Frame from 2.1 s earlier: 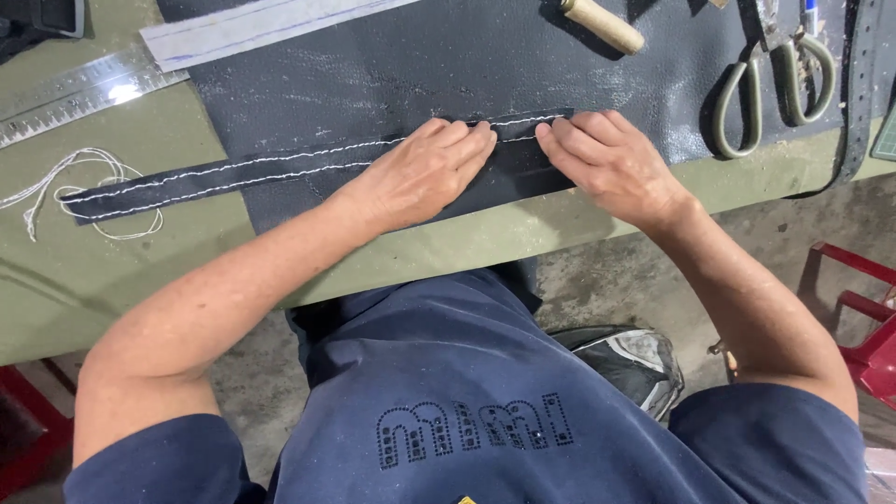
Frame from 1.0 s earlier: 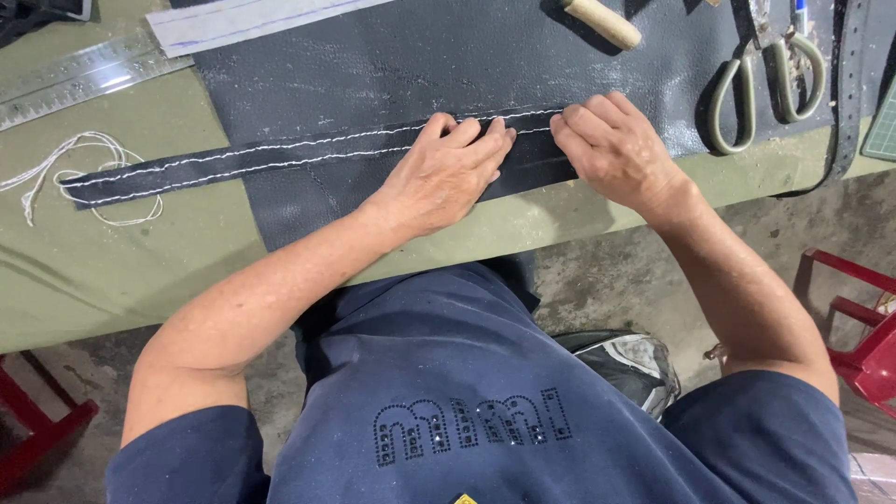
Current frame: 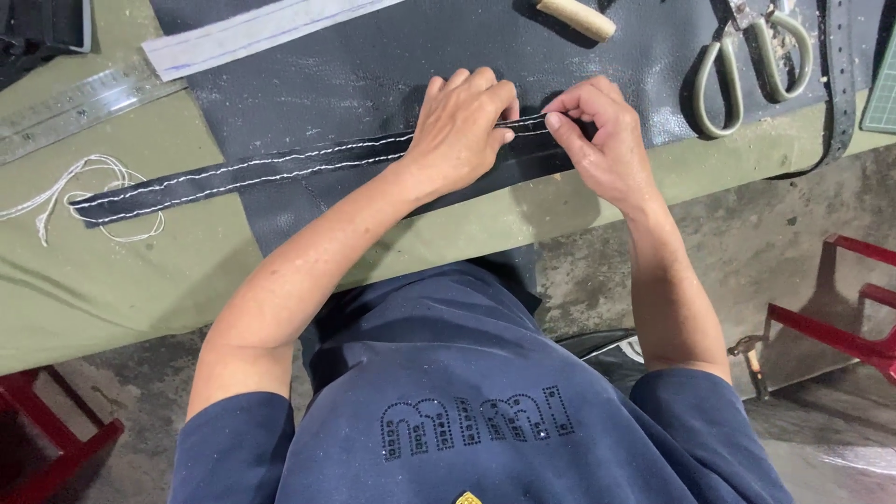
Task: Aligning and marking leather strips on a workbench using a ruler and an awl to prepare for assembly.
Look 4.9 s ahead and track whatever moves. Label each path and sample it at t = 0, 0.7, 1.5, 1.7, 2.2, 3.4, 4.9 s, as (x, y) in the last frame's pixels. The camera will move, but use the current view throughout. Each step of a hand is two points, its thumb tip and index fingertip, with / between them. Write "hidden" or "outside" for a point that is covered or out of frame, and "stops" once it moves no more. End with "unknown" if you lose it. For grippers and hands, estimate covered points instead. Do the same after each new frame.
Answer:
black leather strip with white stitching: (329, 157) (334, 154) (338, 156) (345, 153) (352, 146) (366, 145) (345, 159)
left hand: (508, 135)/(507, 120) (536, 128)/(534, 97) (507, 118)/(520, 127) (511, 109)/(520, 126) (533, 99)/(526, 134) (543, 117)/(525, 140) (459, 145)/(453, 123)
right hand: (550, 114)/(549, 120) (551, 127)/(556, 103) (555, 126)/(559, 124) (559, 119)/(568, 125) (579, 103)/(574, 118) (579, 106)/(571, 115) (526, 146)/(526, 120)

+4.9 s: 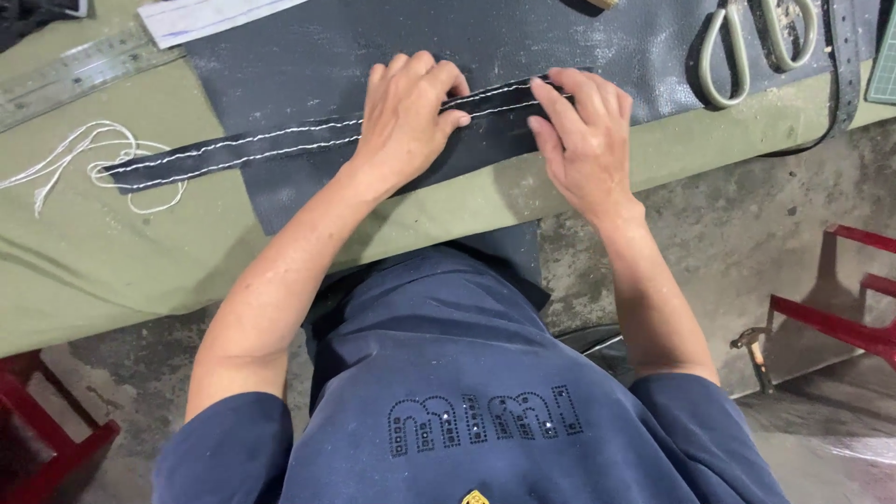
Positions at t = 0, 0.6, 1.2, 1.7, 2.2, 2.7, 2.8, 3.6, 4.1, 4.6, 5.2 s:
black leather strip with white stitching: (350, 130) (371, 135) (452, 107) (447, 108) (446, 103) (450, 109) (448, 116) (441, 89) (381, 60) outside (246, 21)
left hand: (466, 117)/(459, 94) (330, 125)/(308, 140) (116, 145)/(118, 156) outside (298, 130)/(303, 105) (317, 158)/(316, 96) (325, 162)/(316, 91) (253, 75)/(248, 79) (158, 116)/(156, 109) (320, 121)/outside outside
right hand: (536, 111)/(536, 85) (534, 90)/(542, 107) (602, 76)/(606, 88) (595, 85)/(603, 96) (592, 121)/(593, 67) (611, 109)/(607, 76) (609, 104)/(603, 81) (608, 91)/(611, 85) (607, 52)/(598, 42) outside (408, 125)/(396, 103)

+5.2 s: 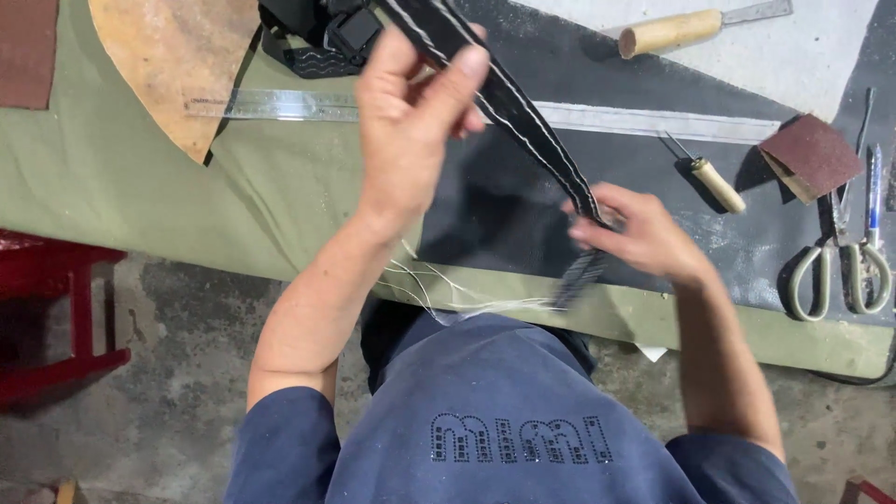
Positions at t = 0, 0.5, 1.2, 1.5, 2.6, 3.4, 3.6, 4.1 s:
black leather strip with white stitching: (539, 140) (597, 225) (590, 220) (577, 225) (574, 208) (565, 201) (564, 196) (558, 192)
clear plastic ruler: (308, 105) (308, 105) (303, 151) (322, 225) (404, 248) (395, 214) stops
left hand: (478, 58)/(469, 37) (491, 171)/(465, 192) (349, 126)/(352, 129) (382, 202)/(388, 200) (441, 218)/(445, 188) (425, 169)/(426, 146) stops
right hand: (573, 231)/(567, 213) (747, 305)/(738, 310) (669, 279)/(673, 253) (568, 261)/(566, 251) (556, 198)/(550, 195) (547, 194)/(539, 182) stops

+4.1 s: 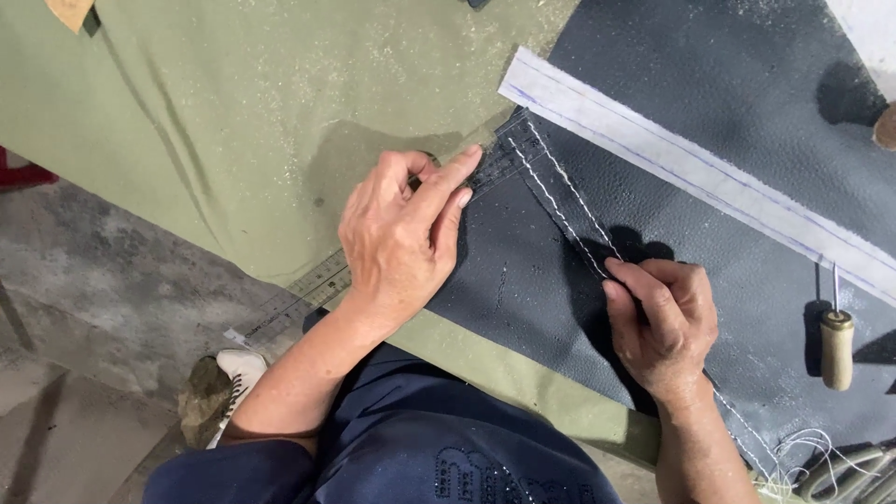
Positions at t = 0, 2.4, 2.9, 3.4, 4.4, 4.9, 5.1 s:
black leather strip with white stitching: (630, 294) (670, 338) (670, 338) (670, 338) (601, 406) (586, 371) (595, 372)
clear plastic ruler: (378, 238) (424, 275) (424, 273) (418, 282) (417, 337) (421, 320) (428, 322)
left hand: (460, 191)/(472, 157) (477, 191)/(489, 160) (474, 190)/(491, 163) (473, 197)/(486, 167) (492, 285)/(514, 256) (500, 266)/(522, 240) (502, 266)/(521, 240)

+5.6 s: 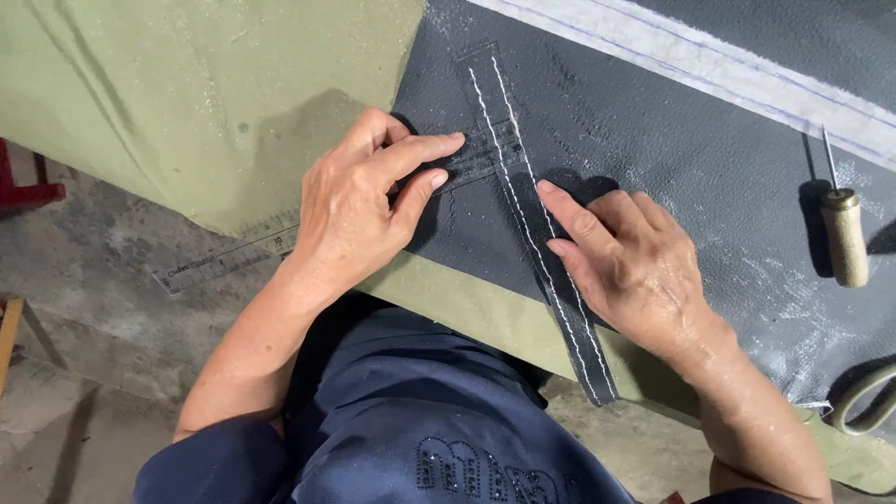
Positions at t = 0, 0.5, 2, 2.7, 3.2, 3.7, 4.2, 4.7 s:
black leather strip with white stitching: (557, 277) (551, 265) (552, 265) (554, 279) (554, 286) (551, 275) (548, 273) (539, 240)
clear plastic ruler: (340, 213) (332, 207) (337, 209) (362, 175) (399, 124) (403, 119) (404, 101) hidden
left hand: (437, 169)/(453, 140) (434, 162)/(452, 136) (436, 166)/(452, 136) (499, 184)/(441, 59) (493, 104)/(490, 38) (481, 92)/(486, 75) (479, 97)/(482, 40) outside
right hand: (555, 240)/(547, 191) (555, 235)/(544, 194) (554, 233)/(543, 191) (557, 237)/(544, 191) (559, 236)/(543, 200) (557, 240)/(542, 199) (558, 247)/(548, 198) (548, 265)/(541, 205)

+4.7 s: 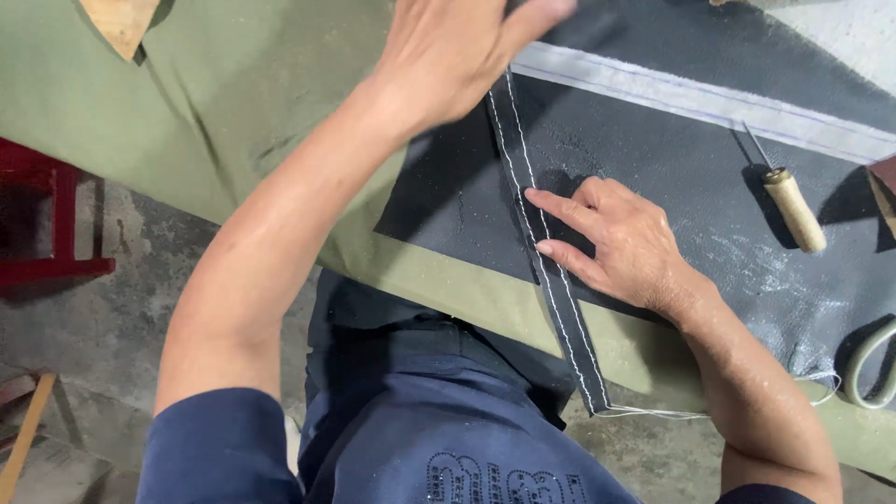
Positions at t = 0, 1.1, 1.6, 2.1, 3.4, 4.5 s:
black leather strip with white stitching: (535, 224) (520, 177) (519, 172) (519, 172) (518, 173) (525, 193)
clear plastic ruler: hidden (372, 161) (367, 155) (364, 151) (366, 154) (379, 217)
left hand: (540, 3)/(509, 13) (468, 126)/(469, 103) (466, 122)/(469, 100) (465, 120)/(469, 101) (467, 120)/(470, 102) (483, 185)/(487, 165)
right hand: (545, 244)/(533, 195) (542, 240)/(533, 193) (541, 238)/(533, 190) (541, 239)/(533, 192) (542, 238)/(532, 190) (550, 244)/(535, 215)

